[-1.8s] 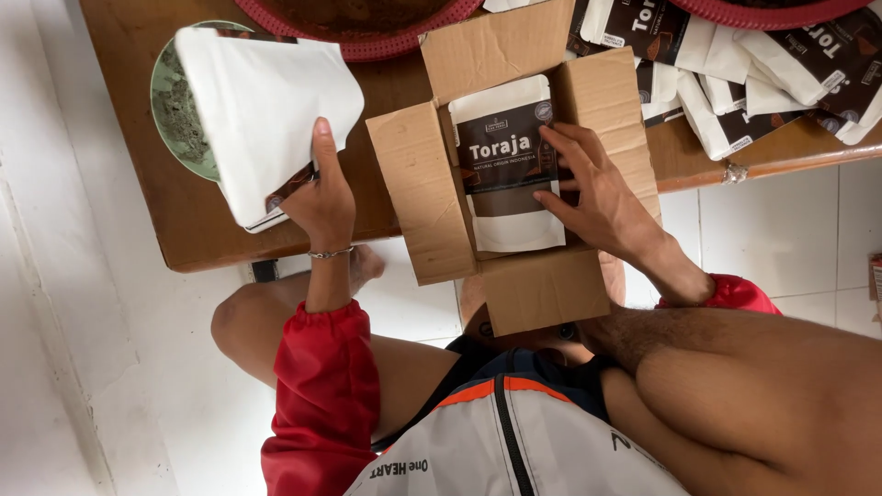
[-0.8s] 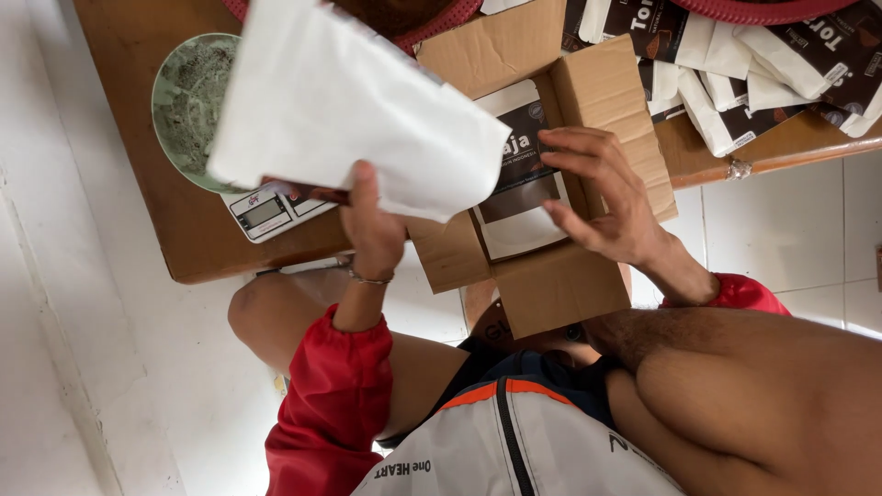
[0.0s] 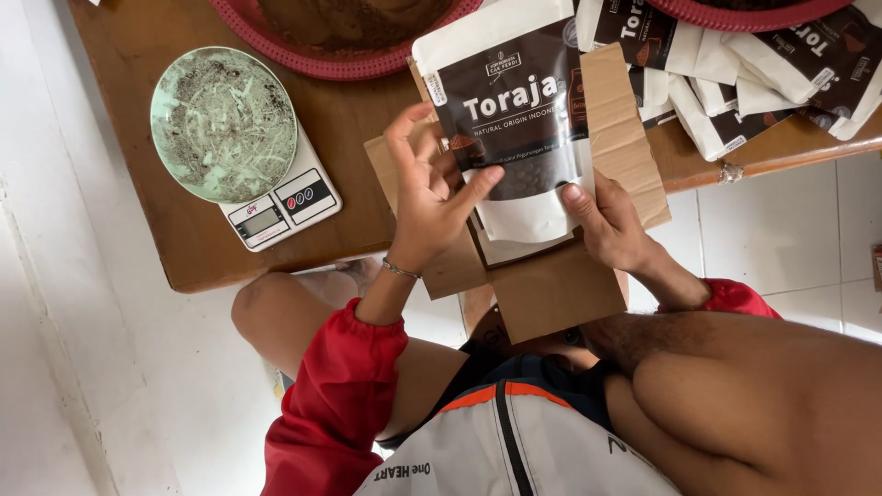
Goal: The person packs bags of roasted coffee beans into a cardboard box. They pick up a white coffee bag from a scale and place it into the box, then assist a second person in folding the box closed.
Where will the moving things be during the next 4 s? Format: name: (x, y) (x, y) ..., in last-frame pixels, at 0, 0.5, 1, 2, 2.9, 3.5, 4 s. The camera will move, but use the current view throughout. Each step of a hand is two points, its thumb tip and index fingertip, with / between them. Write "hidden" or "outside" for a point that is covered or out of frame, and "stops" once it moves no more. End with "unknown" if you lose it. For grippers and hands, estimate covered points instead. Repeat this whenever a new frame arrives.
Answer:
white and brown Toraja coffee bag: (507, 117) (527, 148) (554, 170) (518, 174) stops
left hand: (502, 171)/(428, 102) (500, 179)/(483, 154) (491, 167)/(490, 176) (472, 173)/(476, 214) (489, 198)/(513, 169) (489, 185)/(521, 187) (494, 192)/(519, 141)
right hand: (578, 187)/(565, 205) (547, 188)/(543, 161) (597, 157)/(568, 176) (563, 107)/(551, 141) (521, 125)/(539, 159) (513, 133)/(541, 126) (542, 130)/(555, 132)

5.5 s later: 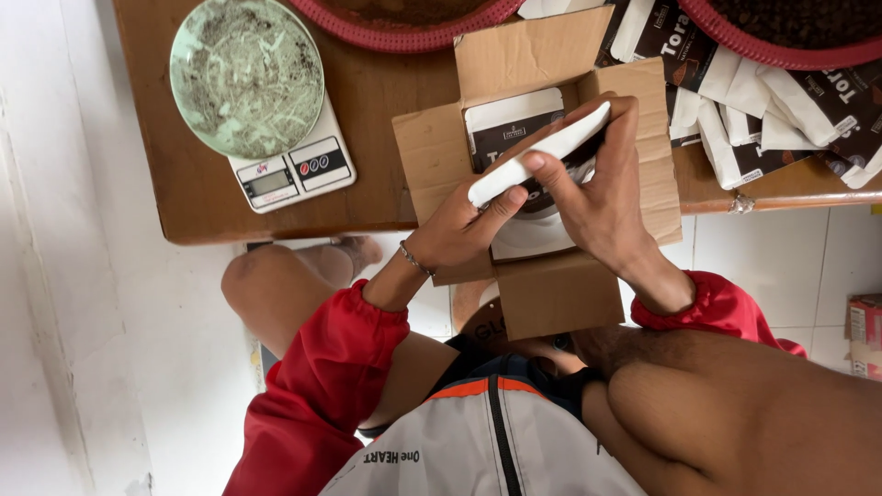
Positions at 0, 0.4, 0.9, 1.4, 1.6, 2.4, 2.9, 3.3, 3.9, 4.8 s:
white and brown Toraja coffee bag: (540, 165) (547, 175) (514, 161) (513, 140) (512, 153) (522, 151) (522, 153) (522, 153) (515, 154) (516, 175)
left hand: (524, 181)/(551, 181) (543, 202)/(563, 150) (510, 169)/(530, 133) (509, 167)/(515, 171) (517, 167)/(522, 164) (509, 179)/(524, 180) (512, 183)/(536, 131) (508, 158)/(532, 101) (441, 85)/(471, 91) (443, 102)/(469, 114)
right hand: (524, 156)/(574, 117) (533, 164)/(574, 123) (522, 124)/(544, 95) (478, 128)/(533, 74) (495, 111)/(537, 71) (477, 158)/(541, 73) (473, 173)/(537, 73) (484, 168)/(555, 57) (526, 158)/(545, 136) (522, 176)/(505, 173)

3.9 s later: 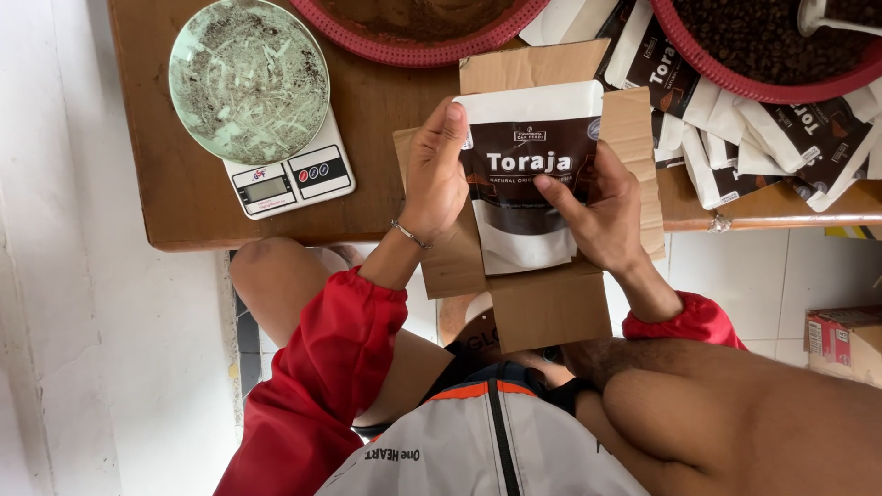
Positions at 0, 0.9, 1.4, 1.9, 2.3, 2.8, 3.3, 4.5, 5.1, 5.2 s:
white and brown Toraja coffee bag: (526, 172) (522, 192) (515, 190) (518, 190) (517, 191) (518, 191) (518, 188) stops
left hand: (458, 104)/(486, 110) (451, 119)/(476, 131) (496, 126)/(494, 142) (492, 121)/(492, 144) (496, 125)/(489, 145) (527, 150)/(503, 140) (522, 157)/(504, 140) (493, 132)/(511, 142) (519, 155)/(504, 142) (508, 145)/(509, 137)
right hand: (536, 177)/(554, 156) (531, 193)/(515, 190) (522, 211)/(525, 229) (523, 203)/(521, 219) (522, 205)/(519, 219) (514, 234)/(501, 218) (519, 234)/(504, 221) (517, 224)/(502, 192) (519, 228)/(505, 193) (519, 218)/(500, 193)

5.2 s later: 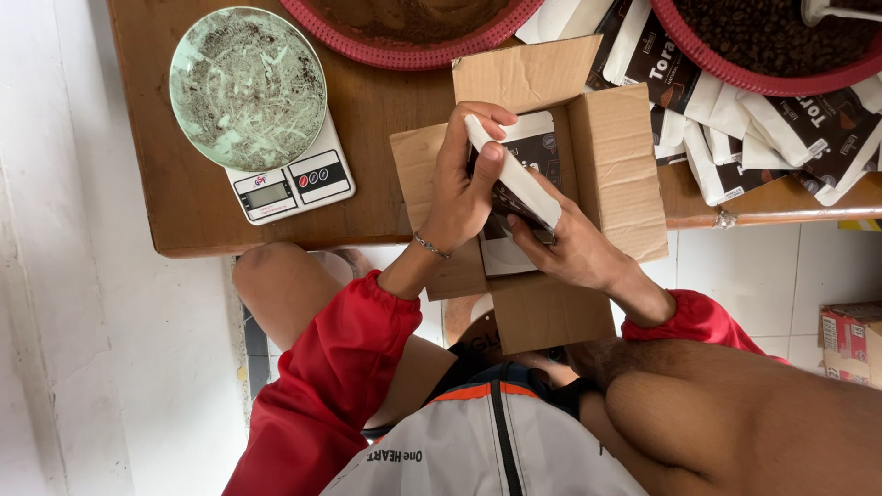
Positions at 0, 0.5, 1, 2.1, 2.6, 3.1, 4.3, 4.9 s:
white and brown Toraja coffee bag: (518, 185) (517, 184) (536, 185) (550, 197) (556, 198) (552, 196) (543, 200) (544, 200)
left hand: (500, 147)/(502, 138) (563, 217)/(500, 124) (498, 133)/(507, 125) (535, 168)/(530, 178) (507, 154)/(517, 167) (515, 163)/(515, 171) (544, 180)/(528, 180) (543, 181)/(524, 176)
right hand: (516, 218)/(495, 194) (513, 217)/(494, 182) (524, 204)/(514, 199) (578, 166)/(583, 184) (616, 153)/(602, 162) (599, 160)/(598, 176) (554, 184)/(567, 173) (553, 186)/(560, 174)

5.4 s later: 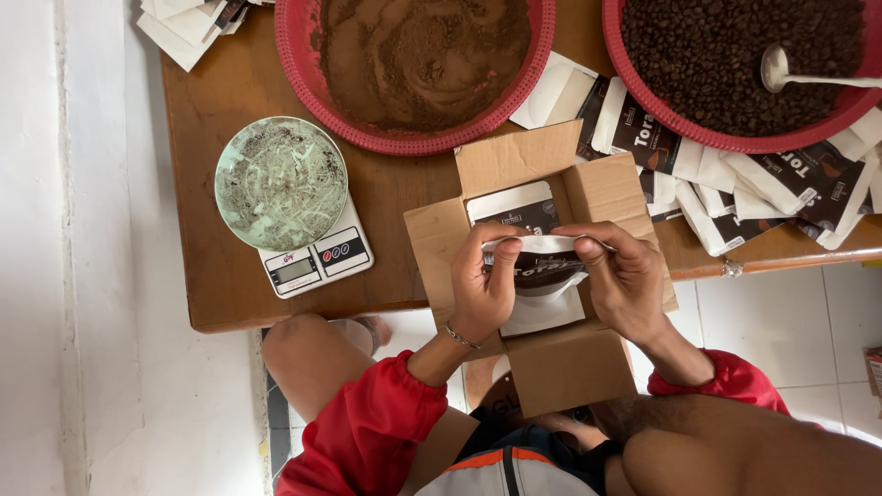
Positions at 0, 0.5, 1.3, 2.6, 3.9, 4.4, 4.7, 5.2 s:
white and brown Toraja coffee bag: (544, 267) (546, 268) (546, 268) (551, 272) (566, 283) (567, 286) (574, 282) (569, 277)
left hand: (511, 237)/(517, 237) (503, 237)/(520, 239) (507, 232)/(524, 232) (488, 225)/(523, 229) (561, 263)/(509, 194) (520, 245)/(501, 273) (526, 250)/(502, 284) (525, 251)/(549, 256)
right hand: (583, 235)/(560, 232) (596, 237)/(562, 230) (604, 235)/(571, 222) (620, 236)/(595, 197) (593, 290)/(571, 262) (630, 240)/(608, 261) (650, 230)/(640, 271) (597, 233)/(602, 248)

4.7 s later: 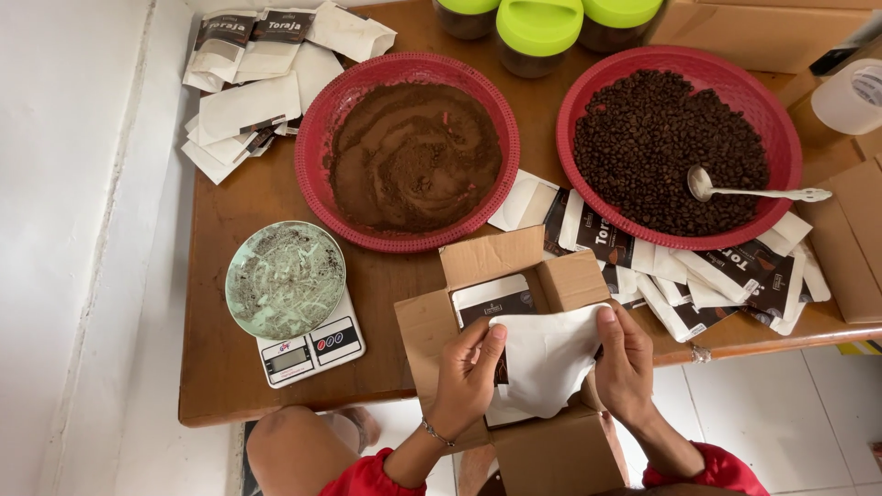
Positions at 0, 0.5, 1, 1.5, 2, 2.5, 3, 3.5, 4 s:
white and brown Toraja coffee bag: (546, 358) (540, 354) (538, 350) (538, 342) (537, 341) (538, 343) (545, 334) (552, 333) (558, 333)
left hand: (501, 328)/(481, 361) (498, 329)/(521, 334) (498, 336)/(521, 322) (501, 330)/(520, 312) (506, 328)/(525, 307) (509, 337)/(529, 313) (518, 342)/(536, 315) (525, 350)/(543, 311) (545, 357)/(555, 310)
right hand: (608, 310)/(605, 349) (563, 314)/(570, 327) (561, 308)/(568, 322) (568, 300)/(573, 301) (570, 301)/(577, 297) (553, 309)/(584, 300) (528, 332)/(587, 281) (513, 342)/(592, 263) (514, 352)/(608, 256)

